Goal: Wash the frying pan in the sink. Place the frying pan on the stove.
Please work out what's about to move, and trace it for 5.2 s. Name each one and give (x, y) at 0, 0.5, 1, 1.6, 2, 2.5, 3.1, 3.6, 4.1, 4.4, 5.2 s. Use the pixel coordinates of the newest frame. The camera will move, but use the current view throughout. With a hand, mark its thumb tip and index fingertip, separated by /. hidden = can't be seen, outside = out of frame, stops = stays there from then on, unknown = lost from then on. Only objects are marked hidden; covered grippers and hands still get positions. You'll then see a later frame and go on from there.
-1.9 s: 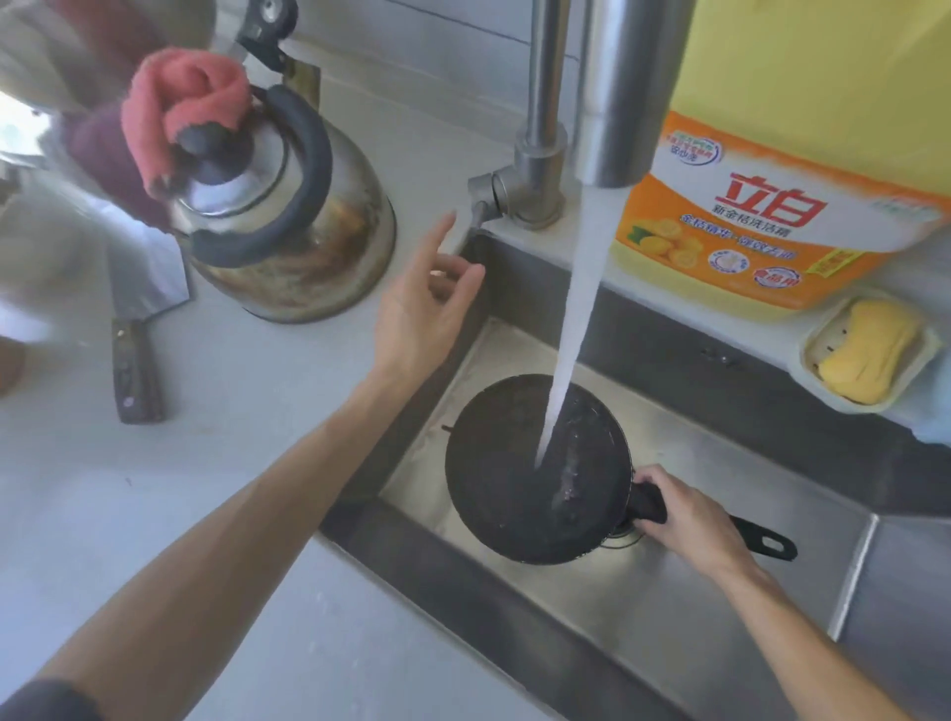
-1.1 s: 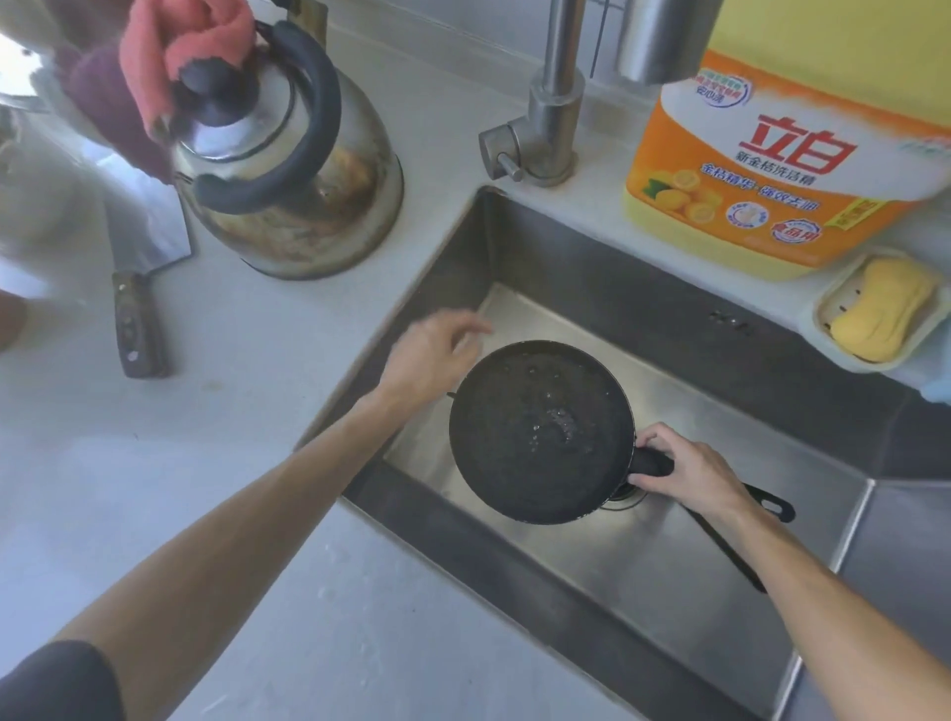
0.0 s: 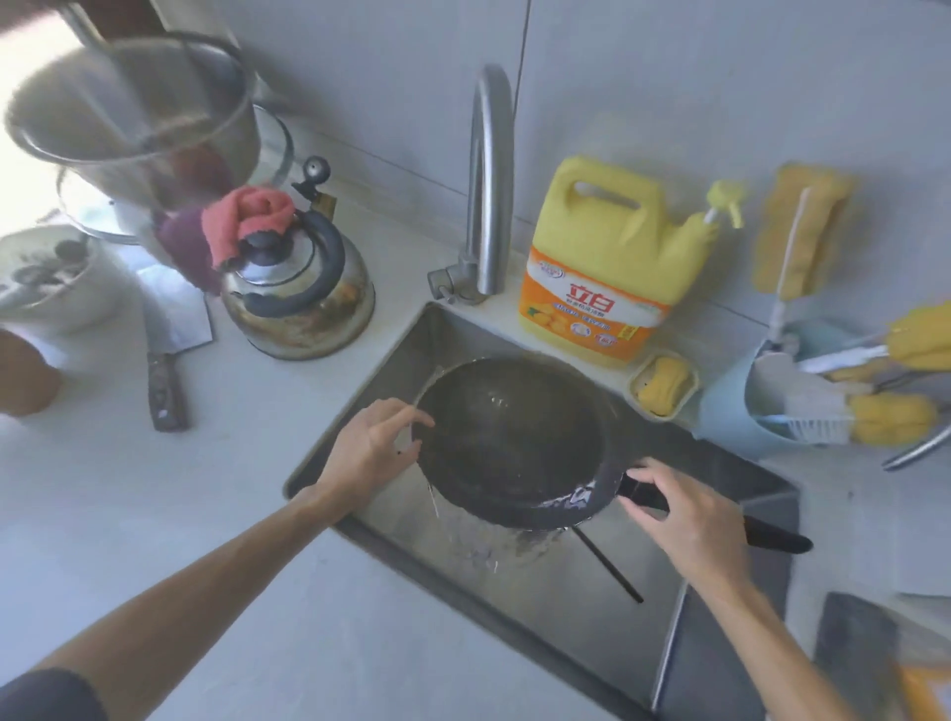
black frying pan: (519, 442) (606, 412) (653, 467) outside hidden hidden hidden hidden hidden hidden hidden
left hand: (415, 443)/(426, 425) (465, 401)/(469, 381) (496, 401)/(531, 358) outside unknown
right hand: (626, 498)/(639, 477) (762, 488)/(783, 481) (841, 619)/(877, 560) unknown

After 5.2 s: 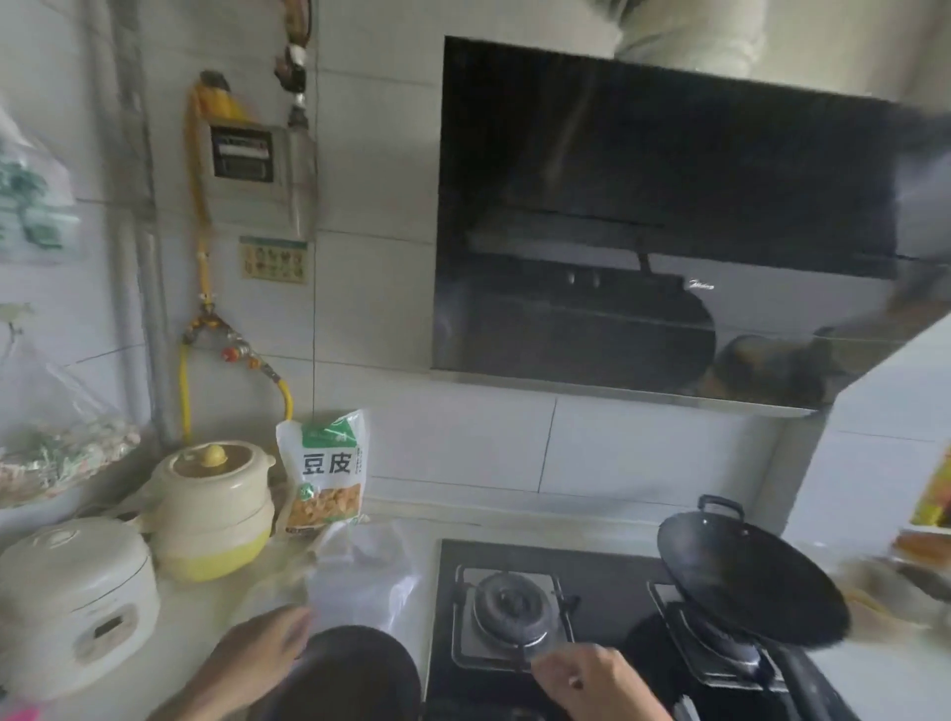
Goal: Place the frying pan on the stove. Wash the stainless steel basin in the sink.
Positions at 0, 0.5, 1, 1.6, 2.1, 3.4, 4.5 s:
left hand: (314, 627)/(323, 610) (498, 381)/(500, 340) (611, 397)/(592, 365) outside unknown
right hand: (531, 694)/(519, 676) outside outside unknown

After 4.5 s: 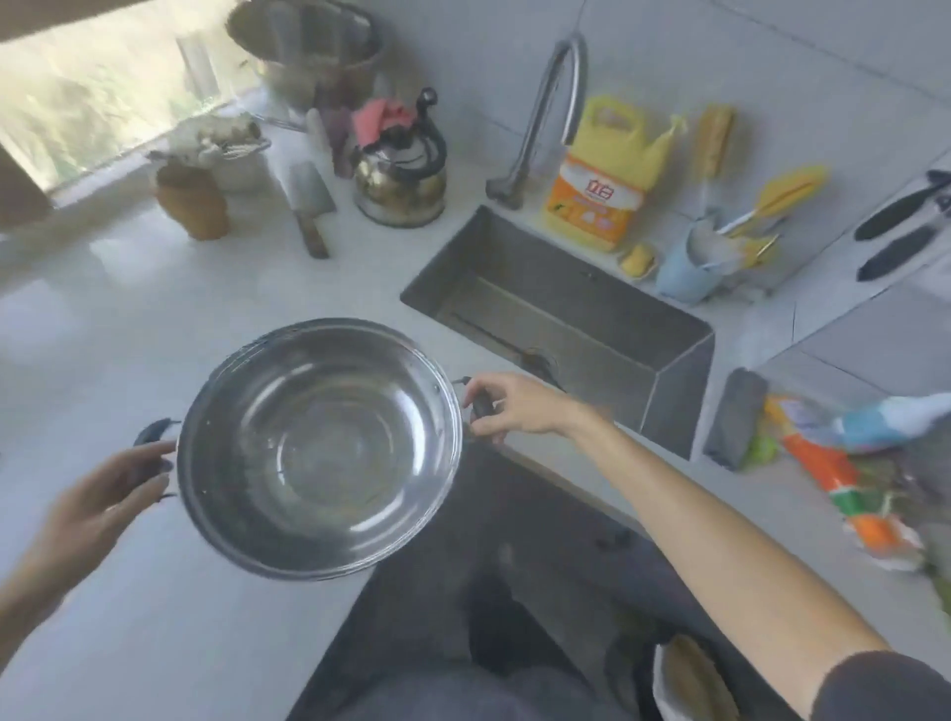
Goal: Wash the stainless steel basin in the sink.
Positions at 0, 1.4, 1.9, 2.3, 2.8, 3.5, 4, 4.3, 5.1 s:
stainless steel basin with two black handles: (319, 447) (514, 357) (517, 360) (519, 349) (524, 339) (535, 309) (537, 323) (544, 294) (542, 308)
left hand: (153, 486)/(174, 456) (475, 287)/(476, 279) (501, 188)/(501, 188) (474, 313)/(466, 309) (470, 280)/(478, 282) (468, 283)/(474, 278) (461, 309)/(459, 304) (471, 304)/(470, 301) (468, 321)/(467, 320)
right hand: (474, 431)/(467, 413) (575, 379)/(574, 364) (575, 377)/(576, 364) (574, 383)/(576, 370) (581, 370)/(575, 364) (597, 347)/(597, 332) (606, 319)/(600, 310) (612, 305)/(613, 290) (608, 294)/(608, 281)

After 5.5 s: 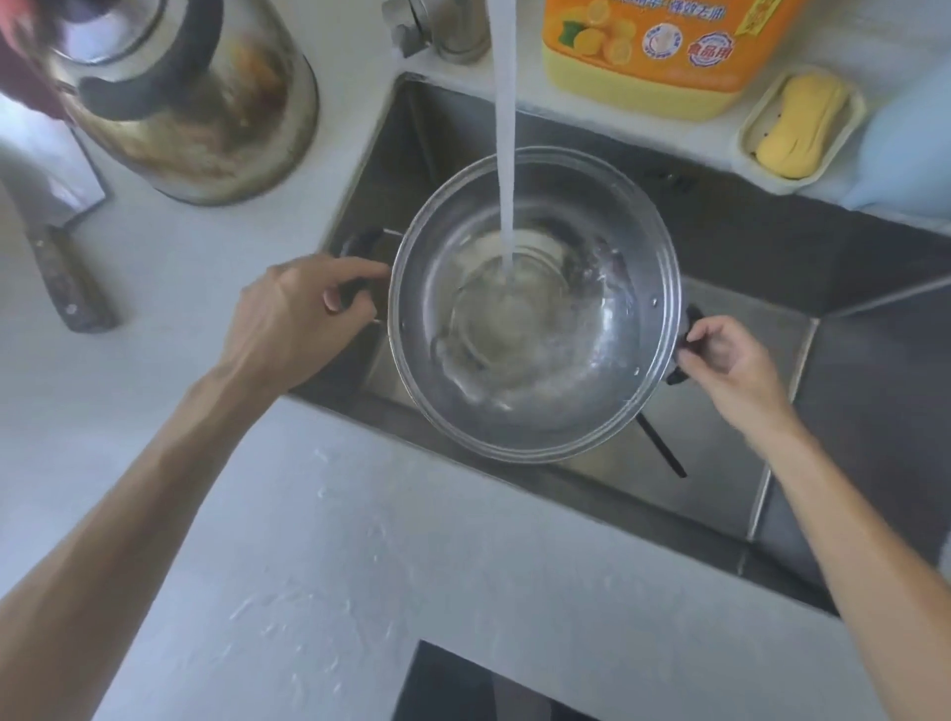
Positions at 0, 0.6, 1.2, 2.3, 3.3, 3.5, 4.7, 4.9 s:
stainless steel basin with two black handles: (535, 305) (567, 320) (535, 310) (585, 287) (571, 281) (559, 279) (546, 262) (554, 244)
left hand: (363, 294)/(390, 266) (411, 362)/(417, 363) (384, 271)/(415, 257) (426, 324)/(407, 312) (413, 280)/(420, 254) (398, 283)/(405, 251) (403, 325)/(400, 317) (385, 275)/(405, 251)
right hand: (676, 354)/(686, 343) (726, 272)/(714, 244) (658, 368)/(658, 348) (712, 331)/(734, 294) (725, 308)/(726, 285) (711, 327)/(701, 305) (705, 236)/(702, 216) (690, 289)/(696, 279)

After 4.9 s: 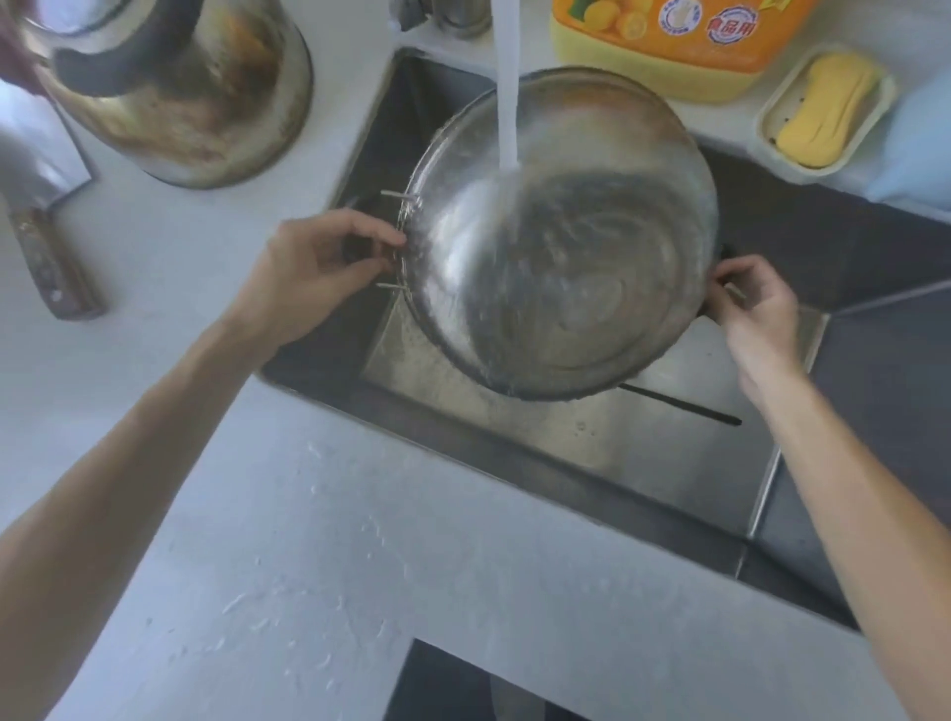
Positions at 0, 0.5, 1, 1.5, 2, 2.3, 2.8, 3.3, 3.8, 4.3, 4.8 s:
stainless steel basin with two black handles: (559, 235) (529, 289) (530, 262) (535, 285) (547, 288) (544, 243) (525, 311) (562, 278) (546, 310) (570, 274) (564, 325)
left hand: (380, 266)/(401, 241) (350, 245)/(374, 243) (391, 337)/(393, 330) (391, 202)/(403, 186) (412, 368)/(422, 362) (374, 284)/(393, 272) (377, 279)/(374, 284) (430, 361)/(421, 371) (398, 292)/(406, 285) (417, 289)/(397, 253) (408, 293)/(402, 277)
right hand: (699, 283)/(706, 273) (652, 319)/(644, 331) (701, 206)/(691, 178) (627, 343)/(619, 329) (703, 191)/(699, 161) (713, 256)/(714, 242) (643, 326)/(641, 316) (721, 162)/(711, 140) (669, 334)/(667, 326) (722, 286)/(750, 242) (711, 353)/(708, 333)

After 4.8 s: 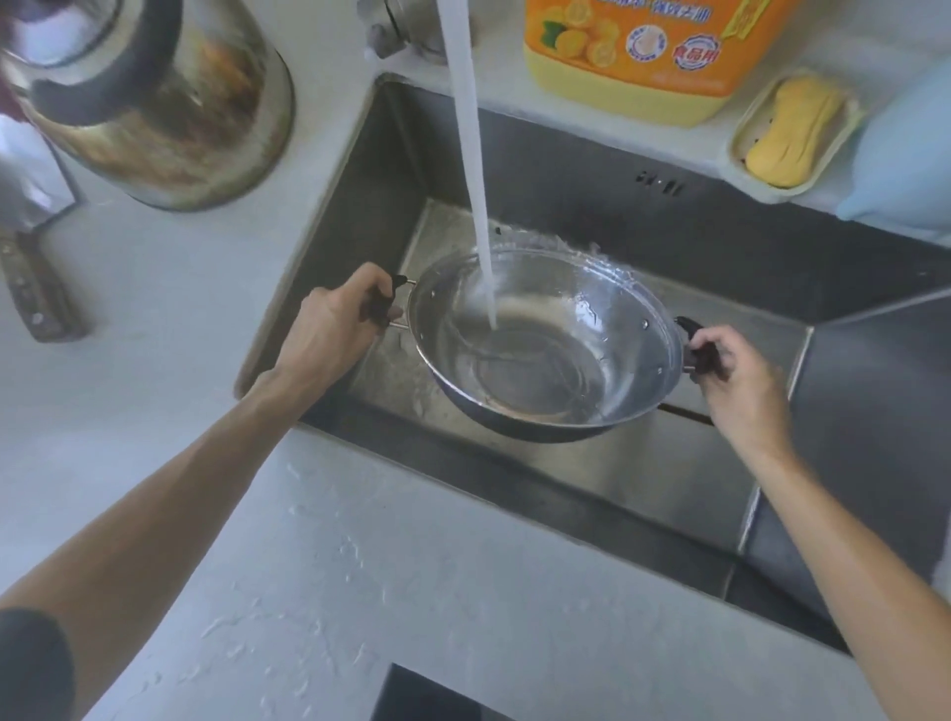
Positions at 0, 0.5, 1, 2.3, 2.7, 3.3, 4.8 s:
stainless steel basin with two black handles: (545, 342) (537, 342) (534, 358) (550, 335) (661, 276) outside hidden
left hand: (390, 311)/(384, 296) (398, 336)/(405, 332) (375, 157)/(357, 115) (408, 340)/(427, 322) (410, 279)/(417, 272) (655, 189)/(763, 156) unknown
right hand: (694, 368)/(688, 349) (664, 377)/(661, 360) (651, 394)/(652, 376) (667, 396)/(674, 379) (882, 402)/(869, 405) outside unknown

